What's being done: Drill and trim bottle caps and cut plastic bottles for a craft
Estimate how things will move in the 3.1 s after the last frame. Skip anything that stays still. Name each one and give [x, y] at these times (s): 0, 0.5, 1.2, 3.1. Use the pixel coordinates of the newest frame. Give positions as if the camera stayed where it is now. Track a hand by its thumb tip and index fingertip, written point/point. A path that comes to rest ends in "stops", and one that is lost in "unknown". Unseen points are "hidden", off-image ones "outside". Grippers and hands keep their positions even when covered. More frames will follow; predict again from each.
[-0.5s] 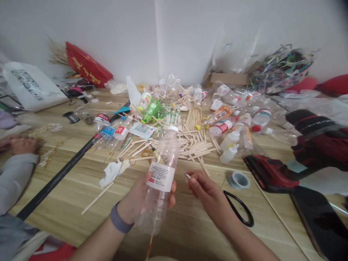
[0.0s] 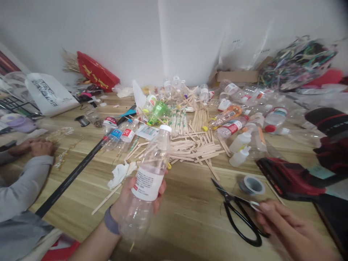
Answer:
clear plastic bottle with white cap and white label: [147, 183] [144, 184] [160, 197] [130, 187]
small white plastic ring on thin string: [254, 206] [231, 201] [196, 193] hidden
left hand: [132, 176]/[162, 173] [131, 178]/[160, 174] [151, 188]/[179, 190] [115, 185]/[148, 176]

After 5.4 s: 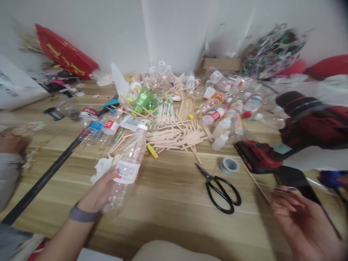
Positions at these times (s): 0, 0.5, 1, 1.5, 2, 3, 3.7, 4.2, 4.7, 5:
clear plastic bottle with white cap and white label: [126, 171] [128, 157] stops
small white plastic ring on thin string: [293, 191] [244, 187] [211, 187] [194, 184] [194, 185] [191, 185] [192, 188] [191, 187] [194, 193] [194, 200]
left hand: [122, 167]/[133, 164] [140, 164]/[136, 149] [196, 192]/[195, 200] [187, 180]/[189, 190] [188, 179]/[189, 193] [189, 187]/[193, 193] [190, 192]/[192, 200] [190, 191]/[191, 198] [192, 194]/[195, 202] [193, 202]/[195, 201]
right hand: [280, 187]/[292, 192] [234, 187]/[233, 193] [205, 192]/[203, 195] [195, 189]/[193, 198] [194, 191]/[190, 196] [195, 188]/[190, 187] [196, 190]/[192, 193] [196, 189]/[192, 191] [199, 189]/[196, 194] [202, 189]/[199, 193]

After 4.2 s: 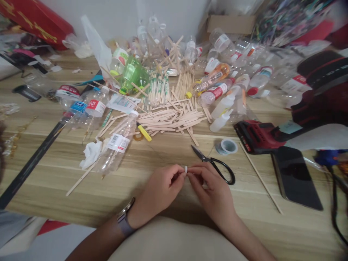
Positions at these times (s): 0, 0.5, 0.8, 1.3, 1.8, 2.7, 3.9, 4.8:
small white plastic ring on thin string: [186, 170] [188, 176] [188, 183] [190, 180] [190, 179] [186, 180] [181, 183] hidden
left hand: [184, 174]/[186, 180] [186, 177]/[189, 184] [187, 185]/[190, 183] [188, 184]/[187, 188] [186, 182]/[188, 188] [190, 177]/[176, 181] [181, 177]/[181, 184] [188, 182]/[188, 187]
right hand: [191, 172]/[186, 174] [195, 173]/[191, 178] [198, 173]/[194, 177] [190, 168]/[190, 174] [187, 167]/[187, 172] [191, 177]/[183, 175] [193, 178]/[191, 186] [192, 181]/[185, 182]

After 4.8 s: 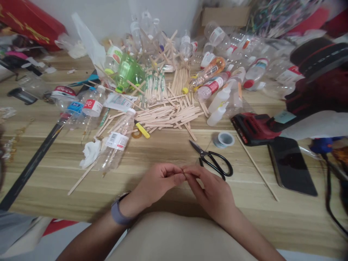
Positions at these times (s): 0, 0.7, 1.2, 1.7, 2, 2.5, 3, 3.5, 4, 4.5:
left hand: [186, 175]/[187, 180] [184, 178]/[187, 178] [186, 178]/[188, 182] [186, 171]/[180, 177] [181, 173]/[177, 178] [181, 172]/[182, 180] [174, 165]/[178, 173] [181, 180]/[180, 187] [174, 174]/[175, 180] [177, 175]/[175, 182]
right hand: [190, 174]/[183, 175] [189, 173]/[181, 175] [187, 175]/[179, 176] [188, 180]/[188, 186] [190, 185]/[187, 189] [185, 179]/[178, 184] [184, 180]/[183, 188] [183, 167]/[182, 170] [179, 174]/[175, 177] [182, 178]/[176, 184]

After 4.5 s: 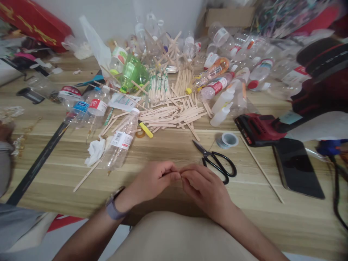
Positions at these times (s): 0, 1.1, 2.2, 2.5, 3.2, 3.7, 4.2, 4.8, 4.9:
small white plastic ring on thin string: hidden [180, 165] [178, 167] [178, 172] [180, 170] [182, 181] [184, 170] hidden hidden
left hand: [180, 174]/[178, 181] [182, 168]/[180, 172] [174, 166]/[174, 171] [175, 169]/[175, 174] [174, 171]/[174, 176] [171, 173]/[173, 177] [175, 172]/[171, 180] [177, 173]/[178, 179] [177, 175]/[181, 180]
right hand: [186, 177]/[180, 183] [182, 173]/[180, 177] [187, 173]/[182, 162] [188, 172]/[184, 177] [192, 175]/[183, 176] [186, 183]/[186, 187] [189, 180]/[188, 189] [184, 186]/[182, 191] [181, 184]/[181, 189]

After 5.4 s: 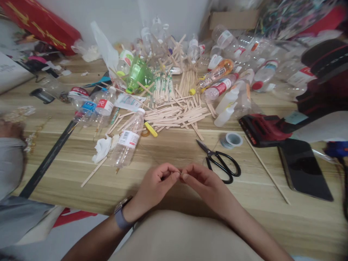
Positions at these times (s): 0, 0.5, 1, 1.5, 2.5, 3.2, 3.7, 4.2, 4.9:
small white plastic ring on thin string: hidden [182, 180] [182, 175] [182, 165] [184, 175] [182, 178] [180, 185] [178, 192] [173, 183]
left hand: [179, 174]/[180, 178] [174, 177]/[180, 177] [172, 176]/[175, 179] [172, 164]/[171, 169] [176, 171]/[178, 173] [175, 173]/[177, 172] [180, 185]/[182, 184] unknown
right hand: [182, 174]/[183, 179] [182, 169]/[184, 174] [189, 173]/[190, 180] [192, 176]/[191, 183] [193, 169]/[197, 179] [182, 169]/[185, 177] [178, 174]/[181, 181] [176, 180]/[175, 187] [176, 186]/[174, 187]

